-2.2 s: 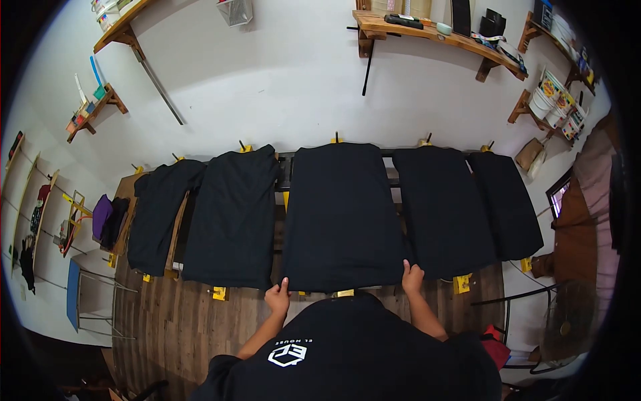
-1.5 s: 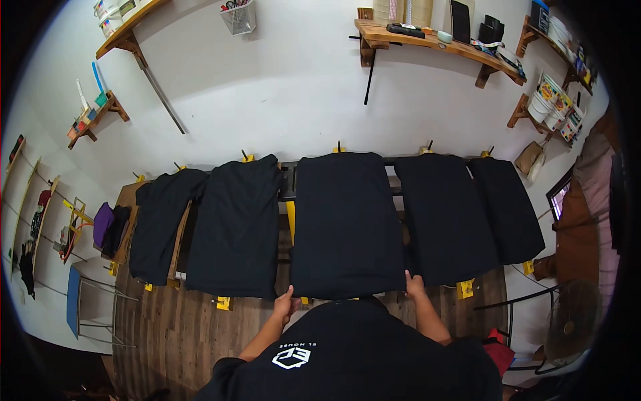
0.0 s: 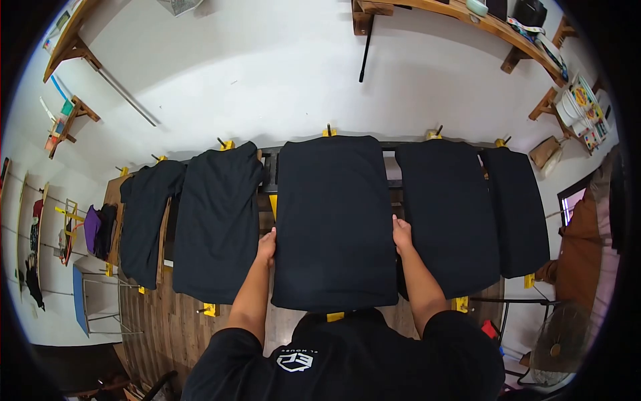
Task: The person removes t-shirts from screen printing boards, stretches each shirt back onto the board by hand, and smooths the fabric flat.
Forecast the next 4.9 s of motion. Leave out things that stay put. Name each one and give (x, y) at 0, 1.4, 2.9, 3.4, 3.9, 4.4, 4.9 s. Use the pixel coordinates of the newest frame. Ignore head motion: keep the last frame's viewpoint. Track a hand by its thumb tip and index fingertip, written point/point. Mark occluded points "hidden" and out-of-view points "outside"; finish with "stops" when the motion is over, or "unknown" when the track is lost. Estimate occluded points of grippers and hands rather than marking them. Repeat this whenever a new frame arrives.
black t-shirt: (334, 221) (329, 211) (339, 213) (342, 211) (346, 212) (346, 205) (345, 197)
left hand: (273, 227)/(281, 232) (281, 200)/(275, 202) (335, 223)/(327, 217) (355, 239)/(349, 234) (377, 270)/(376, 265) (394, 275)/(394, 268) (402, 267)/(402, 260)
right hand: (393, 213)/(385, 220) (392, 187)/(390, 197) (386, 182)/(389, 185) (389, 173)/(393, 177) (385, 165)/(388, 167) (382, 154)/(385, 158) (381, 142)/(383, 147)

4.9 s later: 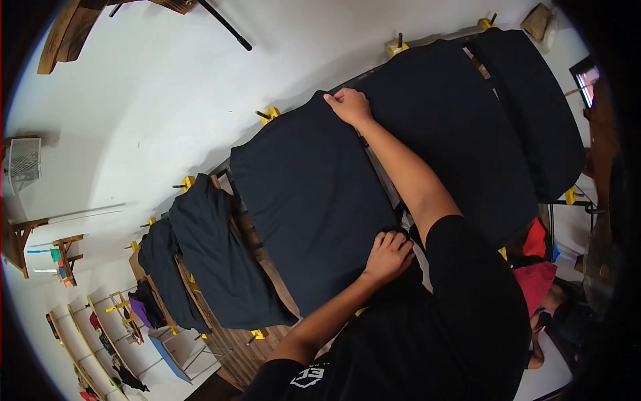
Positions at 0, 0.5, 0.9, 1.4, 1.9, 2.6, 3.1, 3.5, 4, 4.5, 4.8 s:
black t-shirt: (312, 196) (313, 194) (310, 196) (314, 212) (317, 222) (317, 219) (317, 219) (312, 236) (310, 244) (313, 233) (310, 236)
left hand: (412, 253)/(409, 244) (419, 242)/(418, 235) (422, 253)/(420, 242) (272, 274)/(263, 274) (272, 276)/(289, 268) (272, 277)/(277, 279) (264, 282)/(258, 282) (293, 298)/(281, 296) (300, 310)/(295, 310) (301, 315)/(295, 317) (301, 318)/(299, 322)
right hand: (329, 97)/(335, 99) (333, 92)/(333, 98) (316, 114)/(324, 95) (373, 200)/(387, 187) (390, 189)/(399, 190) (406, 181)/(410, 184) (407, 176)/(410, 180) (398, 228)/(404, 220) (416, 262)/(425, 265) (419, 271)/(422, 273) (425, 270)/(429, 272)

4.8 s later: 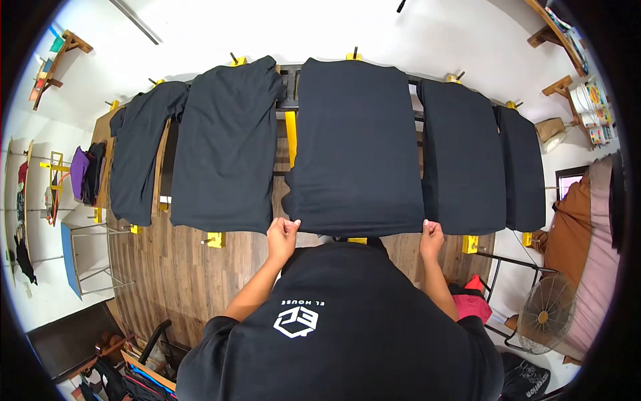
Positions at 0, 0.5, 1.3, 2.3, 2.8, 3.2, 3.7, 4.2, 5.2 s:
black t-shirt: (357, 142) (357, 143) (357, 139) (356, 127) (354, 125) (355, 126) (355, 127) (357, 119) (358, 144)
left hand: (298, 222)/(291, 229) (297, 196)/(288, 190) (303, 147)/(295, 149) (304, 89)/(299, 91) (306, 62)/(297, 65) (305, 58)/(300, 64) (321, 62)/(315, 67) (335, 133)/(316, 112) (315, 213)/(296, 189)
right hand: (426, 219)/(426, 226) (420, 194)/(424, 197) (417, 146)/(421, 154) (411, 91)/(415, 98) (402, 69)/(406, 78) (400, 68)/(401, 74) (387, 65)/(394, 76) (399, 121)/(414, 115) (415, 207)/(416, 203)

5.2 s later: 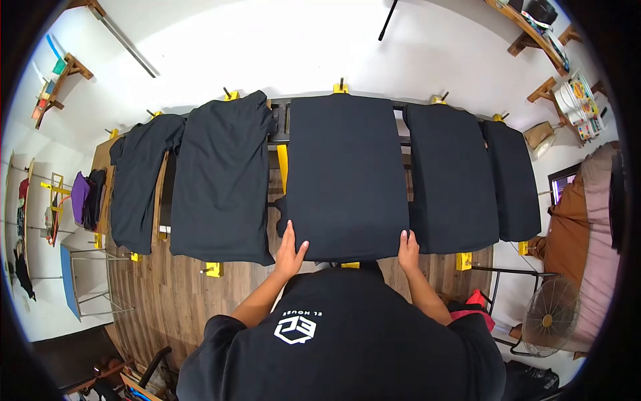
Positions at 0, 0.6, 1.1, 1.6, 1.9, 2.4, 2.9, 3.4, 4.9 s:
left hand: (307, 242)/(289, 220) (283, 227)/(289, 231) (286, 225)/(283, 228) (285, 221)/(280, 226) (284, 223)/(275, 226) (286, 221)/(280, 226) (281, 221)/(291, 228) (272, 231)/(289, 238) (279, 157)/(281, 164)
right hand: (404, 231)/(406, 226) (414, 225)/(405, 226) (417, 223)/(413, 228) (416, 220)/(409, 222) (418, 218)/(418, 223) (413, 218)/(406, 224) (414, 218)/(404, 225) (423, 232)/(398, 235) (403, 155)/(397, 163)

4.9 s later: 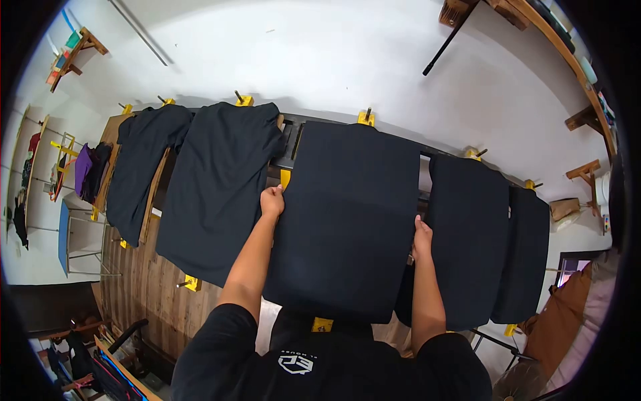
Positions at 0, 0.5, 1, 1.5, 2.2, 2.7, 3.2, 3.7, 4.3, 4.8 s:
black t-shirt: (347, 216) (348, 214) (348, 208) (348, 213) (335, 223) stops
black t-shirt: (215, 188) (215, 188) (215, 188) (215, 188) (215, 188) (215, 188) (215, 188) (221, 193) (220, 190) (186, 194)
left hand: (280, 184)/(281, 192) (281, 169)/(287, 180) (333, 140)/(326, 118) (325, 173)/(323, 149) (272, 295)/(264, 268) (206, 334)/(201, 335) (181, 288)/(191, 292) (165, 253)/(177, 254) (164, 251)/(171, 259) (112, 242)/(119, 238)
right hand: (417, 215)/(408, 220) (419, 185)/(417, 187) (398, 145)/(414, 137) (400, 169)/(416, 155) (382, 309)/(400, 295) (313, 350)/(318, 353) unknown

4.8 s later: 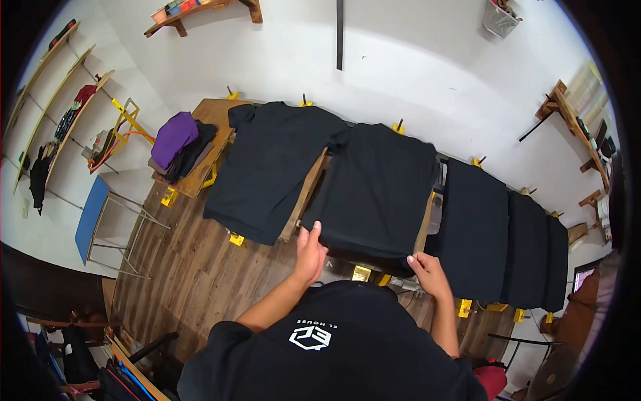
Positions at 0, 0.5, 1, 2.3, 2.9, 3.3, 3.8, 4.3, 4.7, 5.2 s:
black t-shirt: (379, 193) (376, 213) (369, 229) (324, 315) (324, 368) (279, 383) (314, 306) (359, 279) (366, 269) (374, 240)
left hand: (320, 224)/(322, 222) (384, 282)/(396, 262) (345, 298)/(339, 277) (177, 361)/(183, 351) outside outside (285, 292)/(272, 290) (310, 251)/(311, 247) (323, 231)/(318, 239) (345, 167)/(338, 175)
right hand: (410, 258)/(413, 265) (376, 309)/(379, 286) (417, 256)/(421, 255) (436, 377)/(467, 354) outside (366, 399)/(369, 388) (378, 300)/(381, 300) (407, 283)/(410, 282) (424, 265)/(432, 272) (436, 208)/(447, 217)

